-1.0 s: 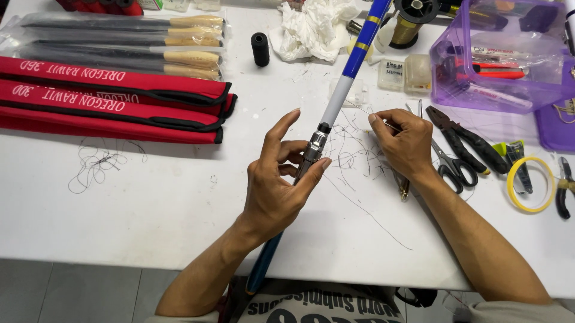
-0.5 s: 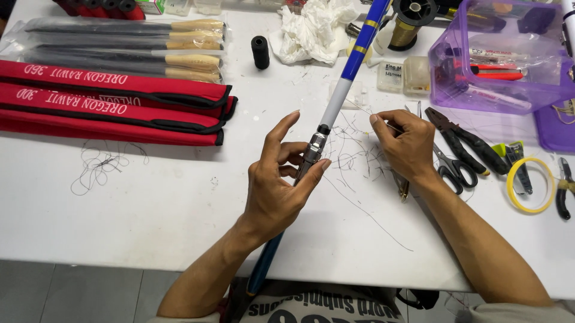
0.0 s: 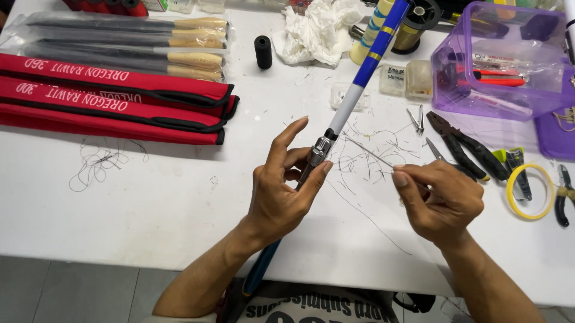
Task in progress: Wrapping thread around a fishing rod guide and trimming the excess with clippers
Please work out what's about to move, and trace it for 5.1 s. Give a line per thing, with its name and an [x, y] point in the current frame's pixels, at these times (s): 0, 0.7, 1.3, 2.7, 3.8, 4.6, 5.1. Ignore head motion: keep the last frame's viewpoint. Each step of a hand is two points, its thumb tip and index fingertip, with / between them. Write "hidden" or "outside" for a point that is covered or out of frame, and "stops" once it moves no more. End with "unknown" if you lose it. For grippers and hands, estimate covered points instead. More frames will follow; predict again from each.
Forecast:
blue and white fishing rod: [331, 135] [333, 136] [332, 135] [330, 142] [339, 148] [340, 148] [338, 162]
long thin metal needle: [377, 158] [372, 163] [372, 162] [400, 105] [403, 121] stops
left hand: [327, 166]/[303, 120] [329, 167]/[307, 120] [329, 166]/[305, 119] [321, 168]/[310, 129] [337, 179]/[316, 132] [334, 179]/[320, 133] [329, 184]/[337, 148]
right hand: [400, 172]/[401, 175] [387, 171]/[389, 172] [387, 170]/[389, 172] [398, 117]/[405, 126] [343, 144]/[373, 162] [389, 142]/[398, 160] [407, 188]/[419, 179]

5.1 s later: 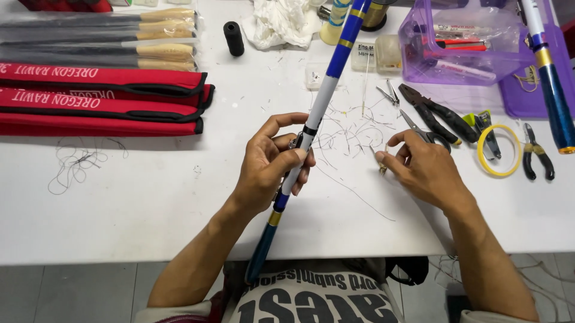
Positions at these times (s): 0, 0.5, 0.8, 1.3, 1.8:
small metal thread clippers: [380, 161] [379, 153] [385, 122] [347, 111] [362, 136]
left hand: [303, 152]/[308, 119] [310, 154]/[312, 131] [323, 159]/[314, 131] [320, 157]/[313, 138] [320, 159]/[311, 127]
right hand: [383, 156]/[394, 148] [377, 156]/[383, 155] [375, 140]/[380, 128] [329, 160]/[346, 110] [337, 179]/[362, 132]

